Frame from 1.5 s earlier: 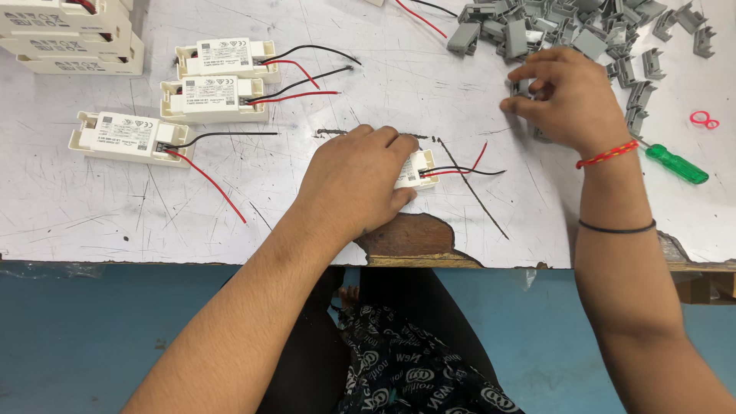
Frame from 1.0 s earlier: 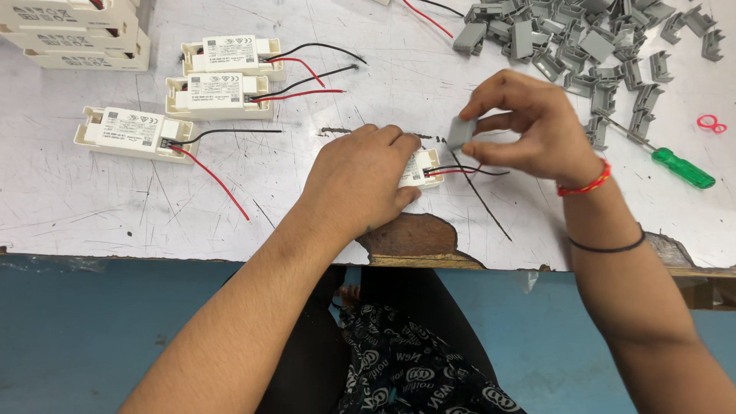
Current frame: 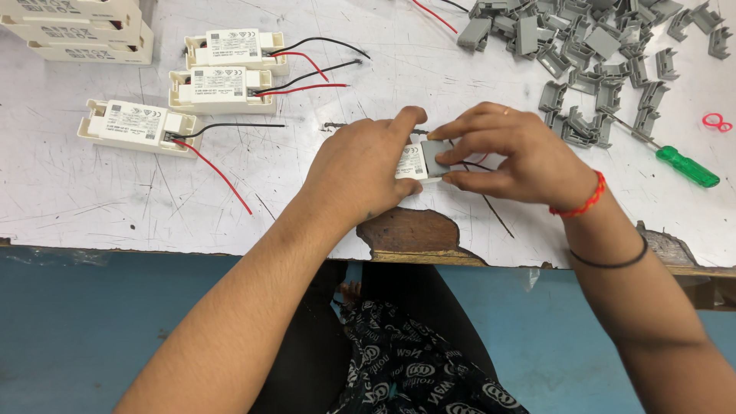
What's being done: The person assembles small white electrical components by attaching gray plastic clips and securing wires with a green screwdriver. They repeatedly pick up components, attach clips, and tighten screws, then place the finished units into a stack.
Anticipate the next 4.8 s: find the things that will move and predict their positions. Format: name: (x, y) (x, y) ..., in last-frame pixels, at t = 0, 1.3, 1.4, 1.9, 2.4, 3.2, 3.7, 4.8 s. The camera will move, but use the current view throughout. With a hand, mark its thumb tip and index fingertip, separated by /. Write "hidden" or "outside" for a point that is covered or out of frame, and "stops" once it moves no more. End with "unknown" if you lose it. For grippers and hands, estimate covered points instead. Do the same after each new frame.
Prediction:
white LED driver with wires: (397, 162) (412, 164) (413, 162) (405, 150) (403, 151) (407, 158) (407, 164) (408, 174)
gray plastic clip: (437, 158) (451, 160) (452, 159) (441, 149) (430, 159) (440, 144) (438, 151) (432, 183)
left hand: (414, 192)/(415, 121) (424, 200)/(411, 91) (424, 199)/(412, 88) (403, 160)/(422, 124) (438, 165)/(429, 135) (454, 175)/(443, 126) (452, 178)/(435, 136) (438, 179)/(440, 148)
right hand: (450, 183)/(443, 164) (626, 34)/outside (639, 61)/outside (446, 179)/(438, 134) (436, 172)/(441, 135) (441, 170)/(452, 133) (442, 174)/(454, 138) (437, 183)/(451, 154)

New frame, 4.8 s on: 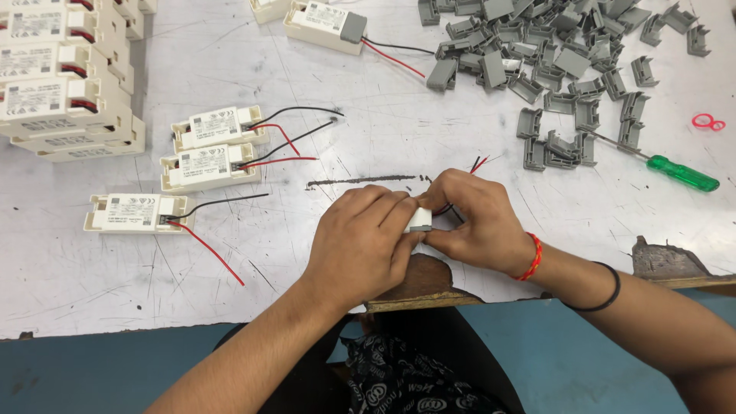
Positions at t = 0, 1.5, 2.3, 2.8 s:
white LED driver with wires: (397, 221) (313, 14) stops
white LED driver with wires: (137, 213) (147, 206) (330, 219) (349, 222)
white LED driver with wires: (210, 167) (210, 167) (330, 193) (330, 188)
gray plastic clip: (420, 229) (341, 6) stops
gray plastic clip: (534, 154) (534, 154) (536, 168) (489, 183)
left hand: (416, 234)/(414, 205) (175, 226)/(151, 175) (362, 257)/(339, 188) (397, 224)/(388, 217)
right hand: (421, 233)/(429, 205) (345, 74)/(345, 53) (529, 156)/(542, 133) (488, 203)/(487, 180)

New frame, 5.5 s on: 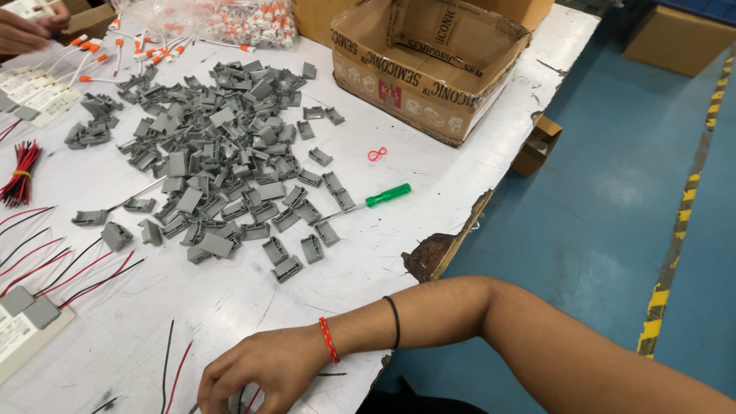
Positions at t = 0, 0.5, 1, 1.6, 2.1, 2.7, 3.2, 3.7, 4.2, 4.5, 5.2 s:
gray plastic clip: hidden hidden hidden outside outside outside outside (242, 402) (240, 403) (242, 406) (243, 409)
green-handled screwdriver: (374, 201) (374, 201) (374, 201) (374, 201) (374, 201) (374, 201) (369, 217) (282, 302) (231, 378) (231, 361) (214, 362)
right hand: outside outside outside (243, 398)/(218, 409) outside outside (361, 220)/(357, 209) (277, 234)/(307, 288) (223, 315)/(257, 344) (205, 315)/(256, 348) (188, 301)/(235, 333)

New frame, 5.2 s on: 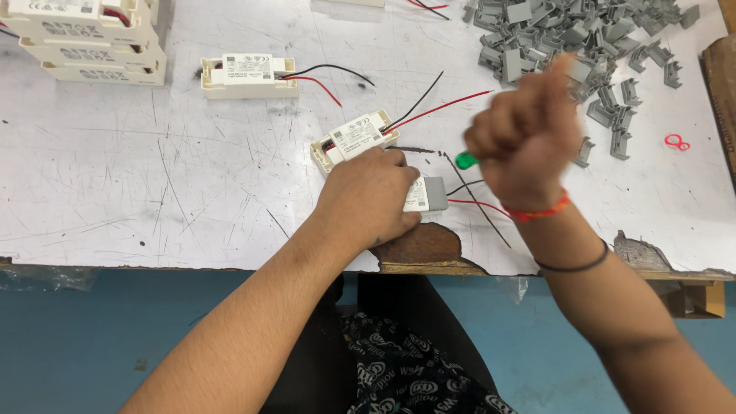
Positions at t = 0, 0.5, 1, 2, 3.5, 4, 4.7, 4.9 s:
white LED driver with wires: (397, 197) (402, 191) (401, 186) (427, 196) (399, 238) outside outside outside
gray plastic clip: (435, 193) (437, 192) (438, 210) (435, 208) (418, 199) outside outside outside
green-handled screwdriver: (497, 140) (516, 133) (480, 175) (522, 196) (587, 157) (614, 162) (638, 148) (655, 134)
left hand: (411, 219)/(406, 185) (408, 198)/(423, 161) (441, 187)/(454, 167) (467, 216)/(465, 174) (453, 156)/(452, 173) (361, 20)/outside (382, 25)/(400, 6) (398, 146)/(387, 99)
right hand: (549, 74)/(518, 138) (495, 130)/(494, 138) (452, 206)/(455, 171) (464, 218)/(475, 173) (564, 159)/(557, 138) (580, 149)/(576, 136) (611, 132)/(607, 120) (618, 116)/(614, 102)

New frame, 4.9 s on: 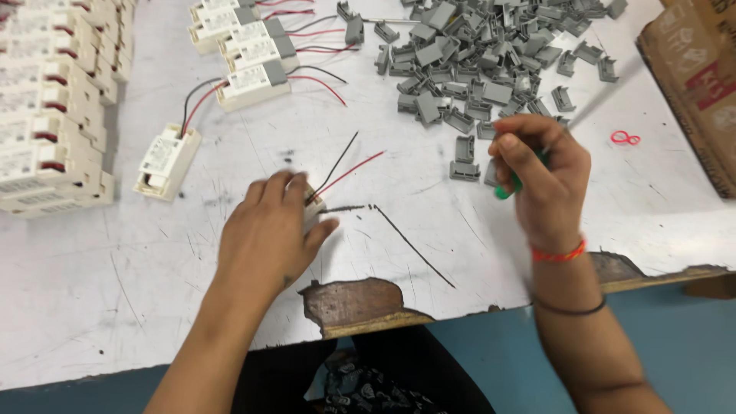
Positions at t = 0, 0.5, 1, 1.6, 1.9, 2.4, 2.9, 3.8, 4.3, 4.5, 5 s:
white LED driver with wires: (287, 210) (314, 244) (323, 238) (316, 255) (316, 252) (317, 247) (314, 245) (319, 243) (326, 248) stops
gray plastic clip: (465, 171) (431, 168) (434, 193) (462, 190) (468, 182) (380, 228) (348, 226) (349, 233) (364, 232) stops
green-handled screwdriver: (535, 162) (471, 186) (494, 188) (472, 178) (490, 173) (427, 221) (389, 217) (385, 232) (378, 206) (375, 210) (396, 174)
left hand: (323, 216)/(303, 177) (352, 253)/(335, 217) (360, 229)/(359, 229) (334, 220)/(325, 217) (346, 277)/(325, 223) (342, 268)/(327, 238) (339, 267)/(329, 237) (341, 265)/(331, 236) (350, 272)/(338, 231) stops
right hand: (509, 146)/(503, 133) (438, 199)/(445, 165) (455, 197)/(461, 179) (464, 209)/(453, 177) (470, 203)/(467, 174) (398, 251)/(396, 220) (366, 246)/(359, 226) (369, 254)/(353, 236) (416, 142)/(411, 203) (393, 159)/(404, 215) (391, 131)/(412, 185)

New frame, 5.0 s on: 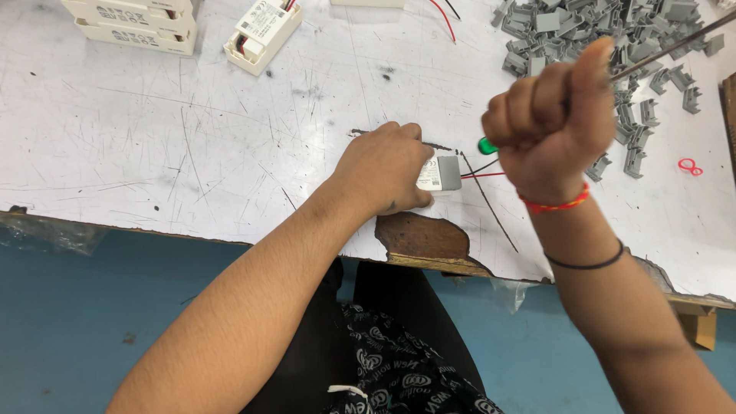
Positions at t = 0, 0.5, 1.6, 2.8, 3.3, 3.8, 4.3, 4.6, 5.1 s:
white LED driver with wires: (414, 173) (417, 173) (419, 167) (443, 171) (428, 165) (432, 173) (425, 184) (426, 169) (431, 179)
gray plastic clip: (450, 173) (451, 173) (452, 172) (455, 186) (446, 171) (446, 184) (449, 168) (445, 158) hidden
green-handled screwdriver: (541, 116) (489, 160) (528, 135) (477, 176) (473, 163) (467, 163) (492, 165) (483, 164) (460, 177)
left hand: (423, 205)/(421, 164) (426, 205)/(424, 162) (417, 191)/(431, 148) (469, 192)/(462, 157) (447, 184)/(438, 153) (449, 186)/(450, 160) (448, 152)/(441, 156) (449, 196)/(442, 151) (446, 190)/(444, 158)
right hand: (575, 66)/(541, 135) (561, 96)/(534, 156) (541, 97)/(525, 126) (451, 191)/(468, 162) (446, 184)/(448, 153) (441, 191)/(457, 165) (448, 198)/(461, 157) (446, 185)/(457, 148) (443, 193)/(456, 166)

